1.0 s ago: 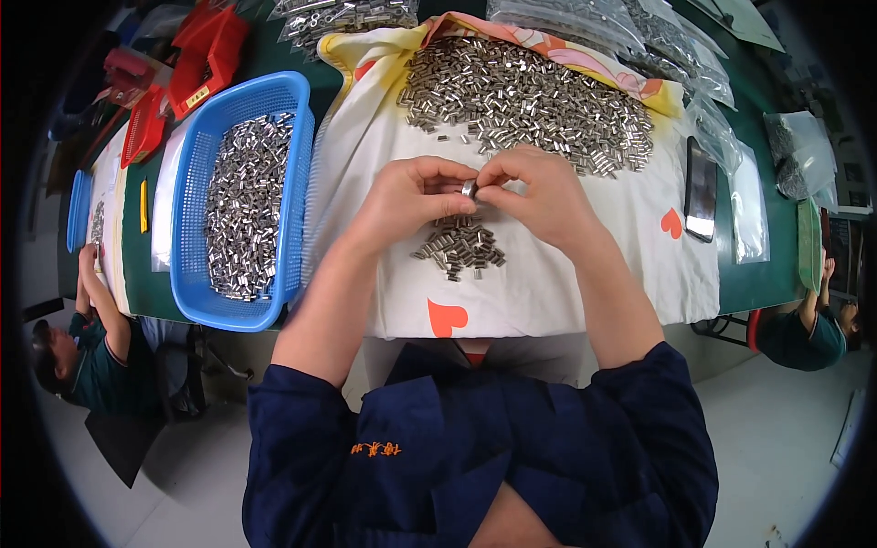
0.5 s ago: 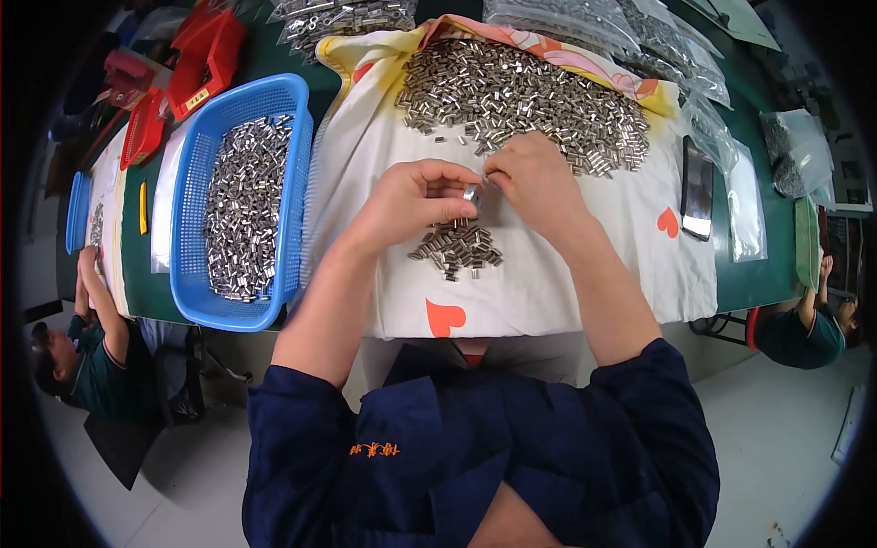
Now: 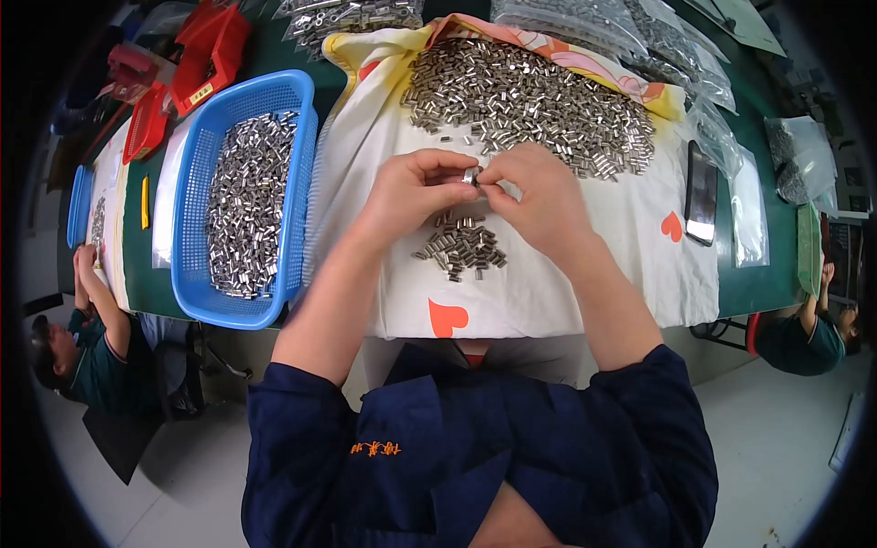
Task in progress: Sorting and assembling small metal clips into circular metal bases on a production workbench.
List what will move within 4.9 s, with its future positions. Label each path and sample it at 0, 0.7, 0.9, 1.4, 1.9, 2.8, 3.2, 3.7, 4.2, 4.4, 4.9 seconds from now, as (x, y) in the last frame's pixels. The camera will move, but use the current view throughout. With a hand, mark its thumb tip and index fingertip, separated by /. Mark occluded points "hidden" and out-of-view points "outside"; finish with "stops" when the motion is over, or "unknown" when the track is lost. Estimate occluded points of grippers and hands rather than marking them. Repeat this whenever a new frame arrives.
round silver metal ring: (471, 177) (471, 185) (474, 199) (472, 191) (471, 178) (481, 207) (471, 178) (467, 174) (484, 217) (480, 202) (469, 176)
small metal sleeve clip: hidden hidden hidden (500, 169) (479, 182) hidden hidden hidden hidden hidden hidden
small metal sleeve clip: hidden hidden hidden hidden hidden hidden hidden hidden (495, 157) (495, 162) (477, 182)
left hand: (468, 191)/(471, 165) (470, 200)/(474, 174) (473, 214)/(479, 188) (471, 204)/(477, 178) (469, 192)/(472, 166) (479, 225)/(487, 200) (467, 192)/(472, 165) (466, 190)/(469, 164) (480, 233)/(488, 207) (477, 220)/(485, 195) (467, 191)/(470, 164)
right hand: (492, 186)/(491, 178) (495, 192)/(492, 179) (518, 172)/(516, 163) (517, 174)/(513, 169) (493, 189)/(493, 183) (515, 168)/(515, 163) (501, 178)/(497, 176) (490, 183)/(490, 176) (511, 157)/(510, 152) (509, 165)/(508, 157) (489, 187)/(490, 180)

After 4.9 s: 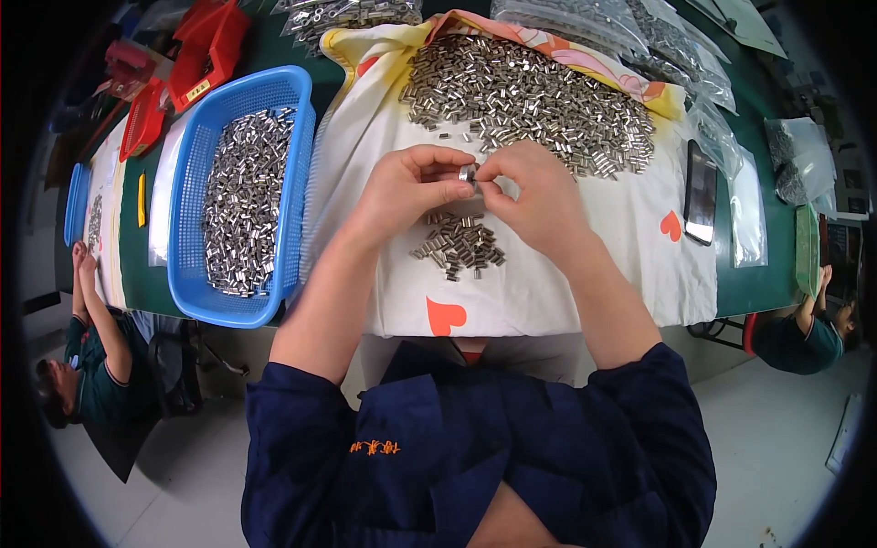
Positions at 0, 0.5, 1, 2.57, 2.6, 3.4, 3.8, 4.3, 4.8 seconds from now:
round silver metal ring: (467, 173) (467, 199) (452, 200) (453, 210) (453, 212) (469, 199) (464, 177) (462, 175) (467, 189)
small metal sleeve clip: hidden hidden hidden hidden hidden (496, 153) (474, 170) (469, 177) hidden
left hand: (466, 187)/(469, 161) (463, 213)/(472, 185) (448, 215)/(457, 185) (445, 222)/(456, 193) (445, 222)/(456, 193) (468, 214)/(476, 190) (457, 188)/(462, 158) (461, 189)/(464, 163) (466, 203)/(471, 177)
right hand: (488, 184)/(489, 177) (494, 173)/(496, 162) (482, 178)/(482, 173) (480, 172)/(482, 166) (480, 172)/(481, 166) (503, 159)/(504, 153) (490, 175)/(485, 165) (483, 184)/(485, 179) (498, 175)/(498, 163)

